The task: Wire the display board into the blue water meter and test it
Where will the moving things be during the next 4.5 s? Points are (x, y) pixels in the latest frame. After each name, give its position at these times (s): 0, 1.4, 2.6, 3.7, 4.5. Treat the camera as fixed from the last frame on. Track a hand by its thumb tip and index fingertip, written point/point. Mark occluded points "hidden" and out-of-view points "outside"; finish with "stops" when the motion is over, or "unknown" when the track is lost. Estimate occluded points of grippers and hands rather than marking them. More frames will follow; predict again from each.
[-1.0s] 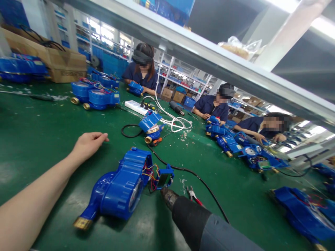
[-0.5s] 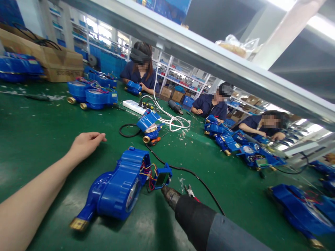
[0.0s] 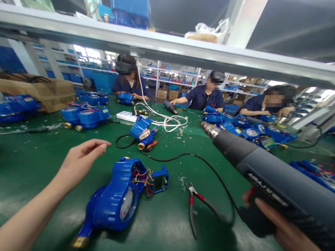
grey heat gun: (272, 185) (286, 177) (285, 175) stops
left hand: (108, 146)/(111, 146) (157, 184)/(177, 163) (154, 185)/(177, 164) (155, 185)/(160, 165) (156, 189)/(159, 164)
right hand: (248, 174)/(240, 170) (270, 183)/(255, 175) stops

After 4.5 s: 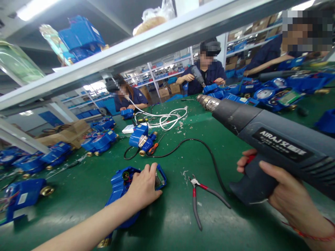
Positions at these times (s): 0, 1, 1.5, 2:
grey heat gun: (276, 144) (245, 125) hidden hidden
left hand: (157, 189)/(157, 166) (162, 188)/(158, 173) stops

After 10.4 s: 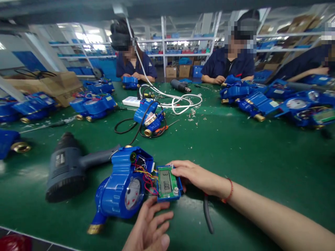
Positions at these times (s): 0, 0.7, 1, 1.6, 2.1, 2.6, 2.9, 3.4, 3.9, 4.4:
LCD display board in blue frame: (168, 183) (168, 187) (167, 188) (168, 189) (167, 190) (167, 191) stops
left hand: (163, 227)/(157, 196) (166, 206)/(152, 177) (164, 208)/(148, 181) (165, 210)/(147, 184) (164, 215)/(147, 186) (166, 214)/(143, 190) (164, 214)/(146, 186) (165, 206)/(146, 183) (159, 208)/(152, 184) (161, 211)/(151, 183)
right hand: (170, 170)/(163, 177) (172, 188)/(166, 165) (165, 213)/(166, 169) (166, 206)/(166, 170) (160, 209)/(165, 171) (162, 208)/(164, 172) (164, 211)/(163, 172) (169, 224)/(163, 169) (174, 221)/(165, 171) (174, 207)/(163, 173)

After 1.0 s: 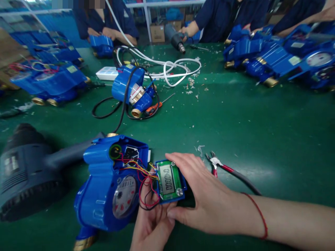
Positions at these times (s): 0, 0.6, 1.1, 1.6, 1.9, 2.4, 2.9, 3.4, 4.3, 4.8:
LCD display board in blue frame: (169, 181) (170, 182) (169, 183) (169, 183) (168, 185) (167, 186) (168, 187) stops
left hand: (169, 208)/(145, 174) (169, 210)/(143, 176) (169, 213)/(145, 179) (171, 213)/(140, 181) (168, 213)/(143, 179) (169, 206)/(142, 176) (161, 208)/(150, 180) (164, 210)/(147, 179) (165, 206)/(150, 181) (168, 210)/(148, 181)
right hand: (171, 212)/(165, 159) (171, 204)/(165, 161) (163, 209)/(164, 162) (166, 207)/(163, 165) (169, 211)/(161, 164) (177, 227)/(161, 161) (183, 223)/(164, 162) (181, 203)/(162, 165) (181, 203)/(161, 165) (181, 206)/(162, 168)

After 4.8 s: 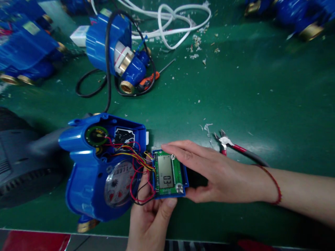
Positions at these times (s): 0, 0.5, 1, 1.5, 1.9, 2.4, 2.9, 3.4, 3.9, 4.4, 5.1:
left hand: (171, 193)/(147, 165) (172, 195)/(148, 168) (175, 203)/(139, 166) (180, 195)/(154, 170) (180, 223)/(150, 171) (177, 214)/(148, 164) (177, 217)/(148, 167) (177, 218)/(151, 166) (175, 219)/(146, 167) (178, 218)/(144, 170) (178, 195)/(156, 162)
right hand: (185, 190)/(162, 152) (183, 191)/(160, 152) (183, 189)/(159, 152) (181, 192)/(159, 153) (185, 189)/(162, 146) (177, 196)/(164, 148) (174, 200)/(162, 147) (166, 201)/(159, 145) (164, 208)/(157, 143) (161, 196)/(156, 151) (174, 190)/(155, 147)

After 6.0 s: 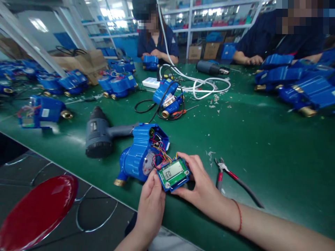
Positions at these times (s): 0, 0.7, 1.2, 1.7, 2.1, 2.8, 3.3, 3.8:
left hand: (159, 171)/(162, 162) (157, 176)/(163, 167) (155, 176)/(159, 167) (154, 176)/(160, 166) (152, 173)/(161, 166) (155, 173)/(164, 164) (156, 176)/(162, 166) (157, 180)/(159, 168)

